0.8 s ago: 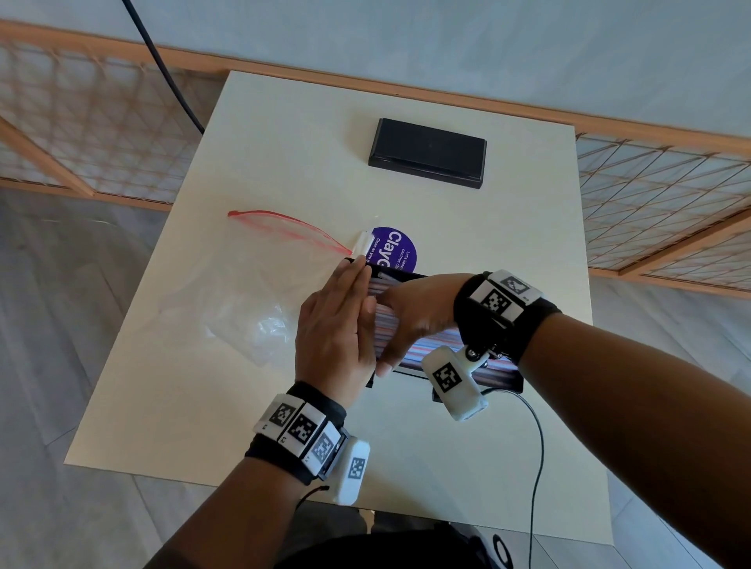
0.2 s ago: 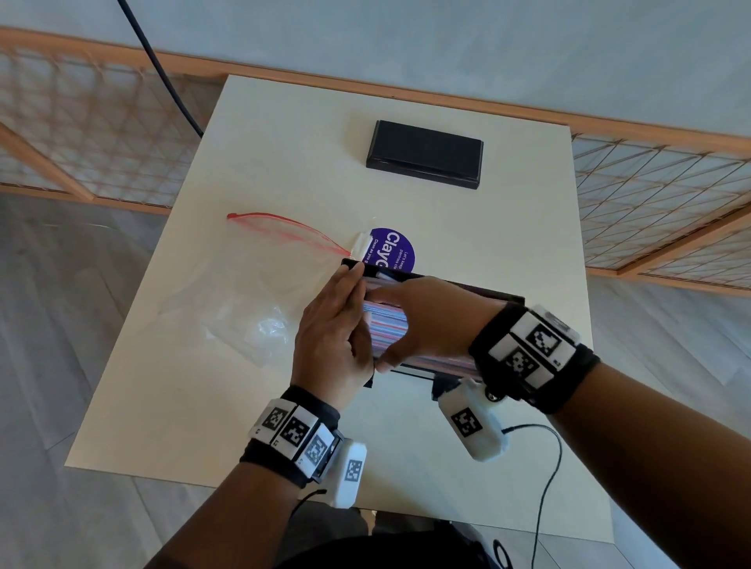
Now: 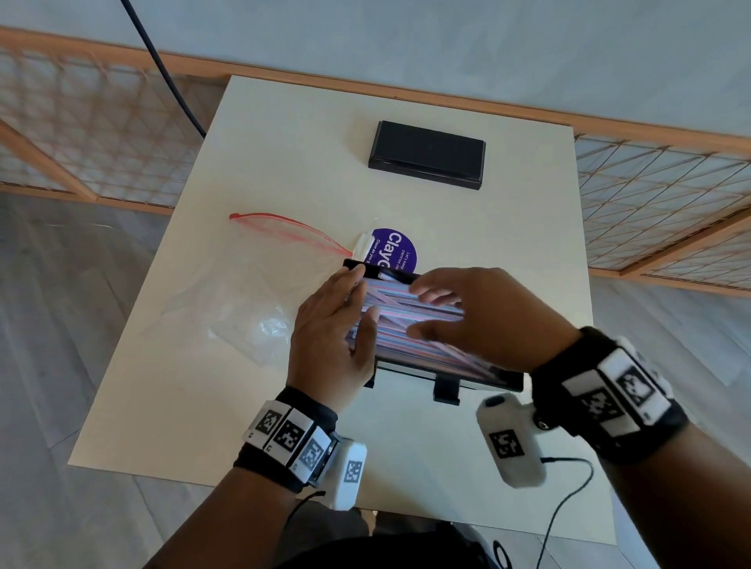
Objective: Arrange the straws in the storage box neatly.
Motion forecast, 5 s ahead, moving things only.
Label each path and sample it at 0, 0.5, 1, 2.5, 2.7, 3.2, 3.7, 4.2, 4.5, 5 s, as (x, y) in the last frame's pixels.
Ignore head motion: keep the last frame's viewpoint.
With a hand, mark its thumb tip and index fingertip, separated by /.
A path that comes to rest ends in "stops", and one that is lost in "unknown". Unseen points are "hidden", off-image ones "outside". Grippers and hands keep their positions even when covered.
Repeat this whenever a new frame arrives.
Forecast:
black storage box: (432, 331) (433, 324) (433, 324) (433, 324) (433, 324) (421, 323) (429, 328) (425, 325) (421, 323) (415, 323)
single blue-striped straw: hidden hidden (414, 285) (408, 276) (393, 266) hidden hidden hidden hidden hidden
left hand: (369, 309)/(367, 286) (375, 301)/(375, 300) (378, 272)/(388, 263) (373, 247)/(358, 262) (342, 236)/(323, 246) (362, 279)/(365, 254) (366, 272)/(384, 257) (376, 304)/(387, 268) (359, 318)/(377, 278) (363, 345)/(375, 306)
right hand: (408, 334)/(410, 297) (446, 346)/(445, 323) (433, 353)/(433, 320) (439, 343)/(432, 325) (443, 346)/(435, 329) (434, 333)/(435, 286) (443, 356)/(434, 301) (446, 342)/(435, 291) (414, 354)/(424, 285) (448, 356)/(448, 302)

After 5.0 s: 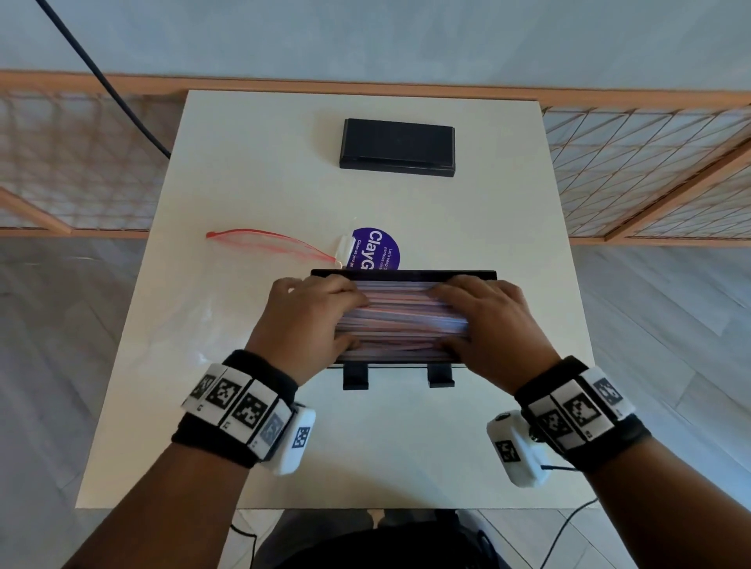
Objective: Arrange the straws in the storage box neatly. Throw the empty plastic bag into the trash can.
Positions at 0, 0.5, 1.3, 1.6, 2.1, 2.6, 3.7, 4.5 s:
left hand: (355, 350)/(362, 309) (355, 346)/(369, 293) (365, 348)/(366, 284) (364, 325)/(363, 297) (353, 316)/(363, 289) (335, 322)/(304, 255) (312, 281)/(316, 262) (265, 298)/(257, 254)
right hand: (440, 349)/(434, 296) (449, 342)/(434, 305) (432, 343)/(428, 290) (445, 324)/(440, 287) (426, 344)/(424, 291) (420, 359)/(437, 313) (491, 294)/(498, 261) (548, 285)/(531, 256)

